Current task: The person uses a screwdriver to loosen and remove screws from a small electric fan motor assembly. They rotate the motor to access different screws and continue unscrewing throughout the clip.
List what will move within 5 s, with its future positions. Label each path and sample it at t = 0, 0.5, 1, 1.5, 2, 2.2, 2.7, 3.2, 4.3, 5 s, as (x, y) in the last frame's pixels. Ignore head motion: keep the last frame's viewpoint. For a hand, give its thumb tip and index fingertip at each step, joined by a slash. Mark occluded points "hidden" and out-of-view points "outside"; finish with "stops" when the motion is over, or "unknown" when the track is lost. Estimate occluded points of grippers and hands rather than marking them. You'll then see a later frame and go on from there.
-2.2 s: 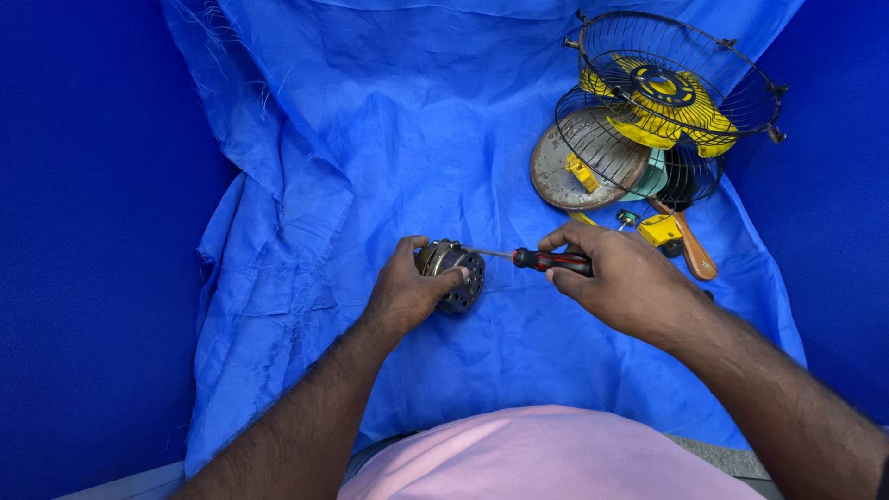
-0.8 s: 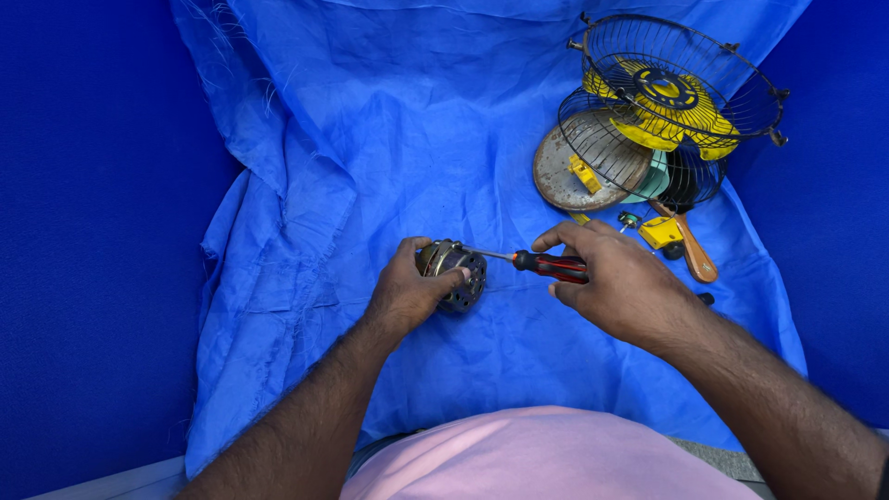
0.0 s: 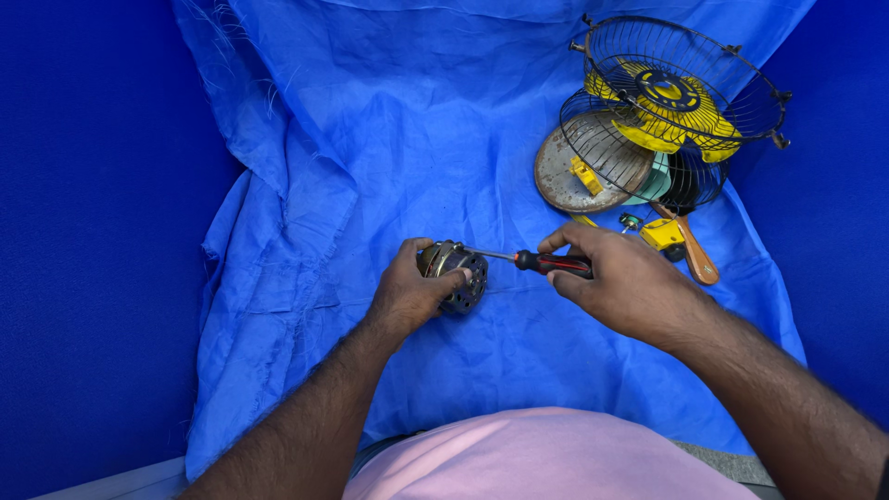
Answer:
right hand: (554, 283)/(549, 256) (548, 281)/(539, 241) (546, 284)/(540, 240) (551, 281)/(555, 245) (555, 282)/(557, 259) (551, 287)/(548, 251) (553, 287)/(549, 254) (550, 289)/(549, 258) (554, 280)/(553, 266) (559, 279)/(549, 249)

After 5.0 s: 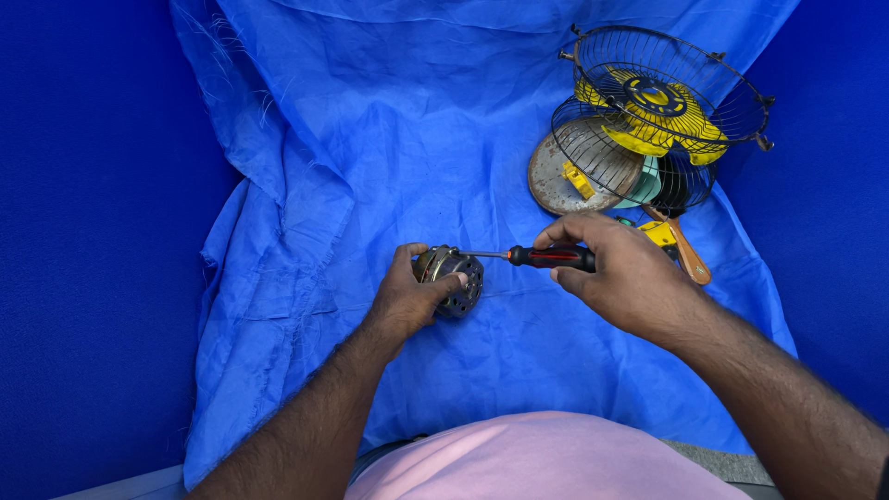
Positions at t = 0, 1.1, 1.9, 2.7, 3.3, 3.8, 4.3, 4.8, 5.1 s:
small metal fan motor: (449, 282) (468, 264) (528, 281) (492, 305) (494, 301) (495, 307) (505, 310) (496, 306) (494, 305)
red and black screwdriver: (531, 256) (555, 263) (635, 187) (585, 221) (600, 221) (573, 199) (558, 198) (541, 208) (544, 203)
left hand: (465, 280)/(426, 252) (510, 289)/(446, 252) (531, 268)/(511, 255) (496, 286)/(476, 275) (505, 285)/(473, 267) (502, 290)/(477, 278) (502, 284)/(488, 287) (504, 279)/(478, 287) (504, 283)/(477, 286)
right hand: (554, 282)/(543, 251) (561, 289)/(564, 255) (664, 145)/(772, 117) (620, 204)/(705, 176) (650, 183)/(734, 175) (638, 173)/(671, 129) (628, 161)/(648, 136) (599, 176)/(618, 148) (600, 172)/(630, 138)

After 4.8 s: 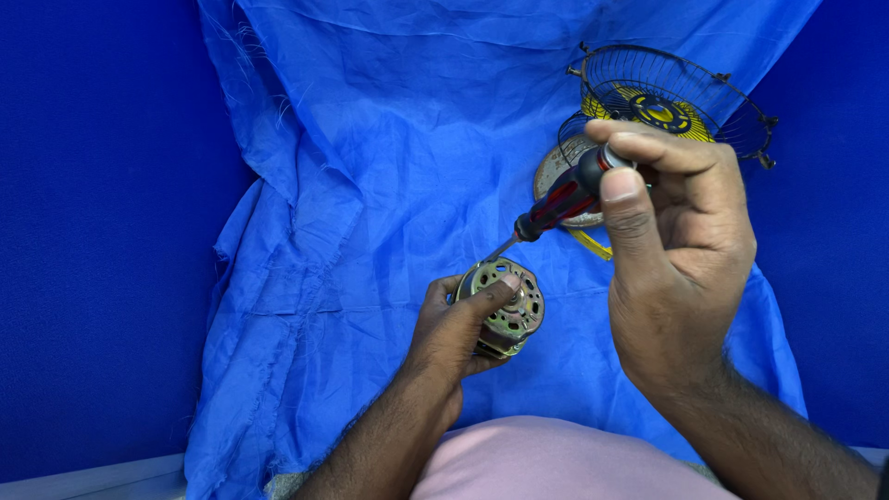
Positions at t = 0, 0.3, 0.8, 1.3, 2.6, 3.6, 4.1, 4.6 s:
small metal fan motor: (500, 307) (498, 306) (497, 305) (496, 293) (497, 280) stops
red and black screwdriver: (554, 208) (556, 204) (554, 200) (570, 190) (566, 165) stops
left hand: (509, 280)/(481, 288) (509, 284)/(481, 287) (510, 276)/(478, 283) (508, 267)/(473, 271) (509, 258)/(481, 258) (515, 252)/(480, 256) (513, 259)/(484, 259) (514, 260)/(483, 258)
right hand: (613, 178)/(632, 152) (613, 175)/(644, 142) (606, 176)/(641, 139) (644, 154)/(674, 127) (625, 125)/(675, 100) (648, 137)/(672, 113) (643, 131)/(670, 113) (658, 131)/(672, 107)

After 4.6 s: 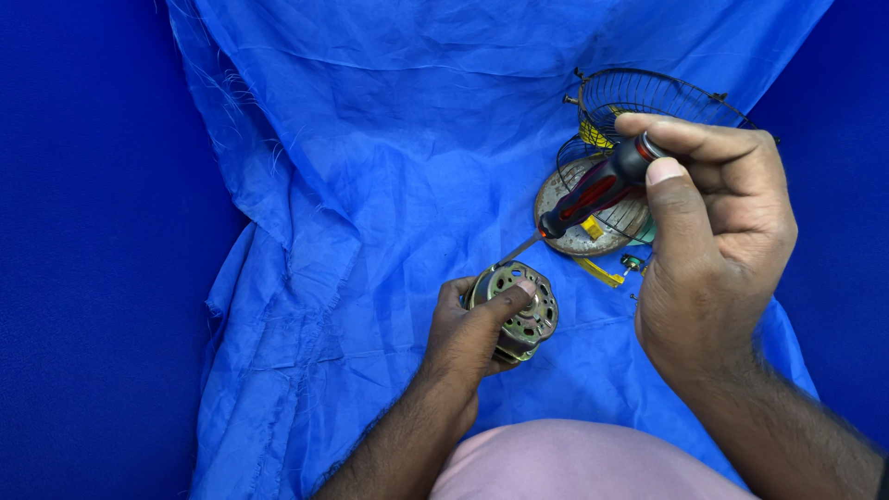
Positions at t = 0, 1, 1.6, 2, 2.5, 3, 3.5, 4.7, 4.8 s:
right hand: (658, 168)/(668, 146) (639, 170)/(661, 141) (616, 173)/(651, 148) (625, 182)/(652, 156) (641, 168)/(658, 141) (636, 169)/(665, 145) (643, 159)/(657, 139) (644, 157)/(666, 137) (632, 148)/(670, 139)

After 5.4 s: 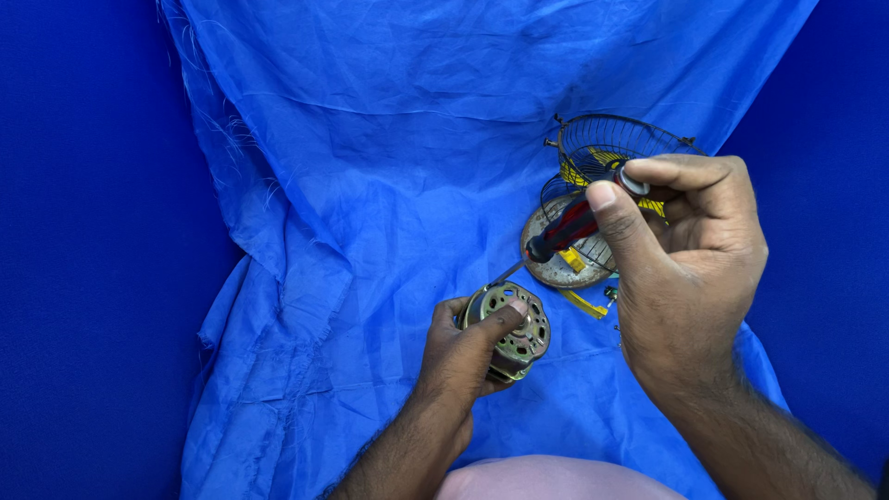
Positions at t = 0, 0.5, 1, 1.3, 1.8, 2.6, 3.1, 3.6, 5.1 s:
small metal fan motor: (506, 329) (506, 301) (498, 300) (496, 303) (494, 303) (490, 305) (430, 292) (430, 304) (444, 313)
red and black screwdriver: (563, 231) (585, 199) (578, 201) (573, 202) (574, 205) (579, 219) (560, 248) (553, 312) (557, 317)
left hand: (520, 305)/(485, 307) (520, 278)/(485, 275) (514, 273)/(478, 274) (510, 275)/(474, 275) (511, 279)/(474, 274) (512, 280)/(468, 277) (463, 308)/(390, 263) (463, 323)/(407, 259) (477, 331)/(428, 274)
right hand: (602, 186)/(639, 167) (654, 149)/(700, 135) (651, 157)/(690, 150) (668, 180)/(671, 152) (661, 181)/(680, 155) (648, 182)/(680, 147) (638, 260)/(641, 216) (585, 347)/(579, 310) (576, 341)/(572, 324)

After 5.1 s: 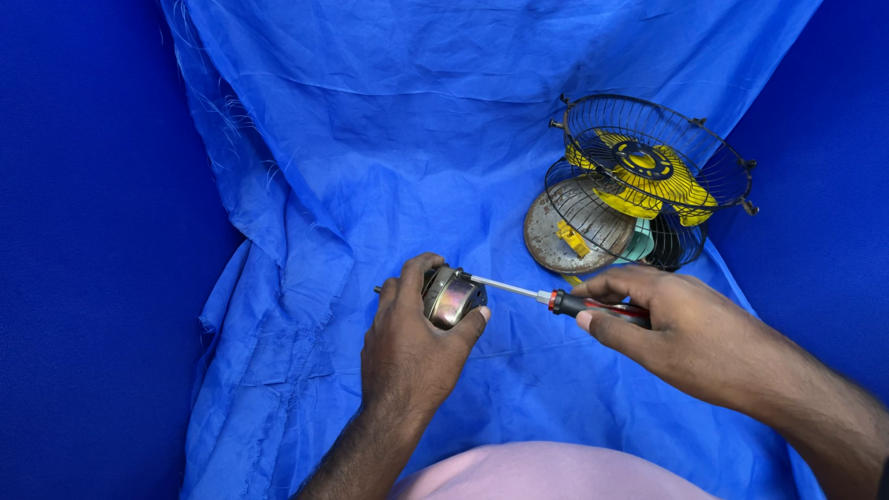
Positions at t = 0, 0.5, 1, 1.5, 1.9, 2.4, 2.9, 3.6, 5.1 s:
small metal fan motor: (451, 297) (449, 299) (450, 298) (452, 298) (450, 298) (444, 300) (438, 300) (432, 307) (431, 306)
red and black screwdriver: (568, 304) (565, 304) (565, 307) (567, 305) (565, 304) (559, 302) (552, 294) (542, 297) (544, 294)
left hand: (484, 317)/(436, 257) (483, 320)/(434, 260) (483, 318)/(434, 259) (485, 318)/(436, 259) (483, 318)/(434, 260) (477, 320)/(427, 263) (472, 319)/(417, 265) (467, 322)/(411, 274) (466, 323)/(408, 274)
right hand: (586, 328)/(584, 312) (589, 327)/(574, 310) (604, 331)/(609, 335) (606, 334)/(617, 339) (609, 325)/(614, 332) (582, 317)/(583, 318) (575, 312)/(563, 300) (562, 304)/(553, 309) (565, 321)/(551, 292)

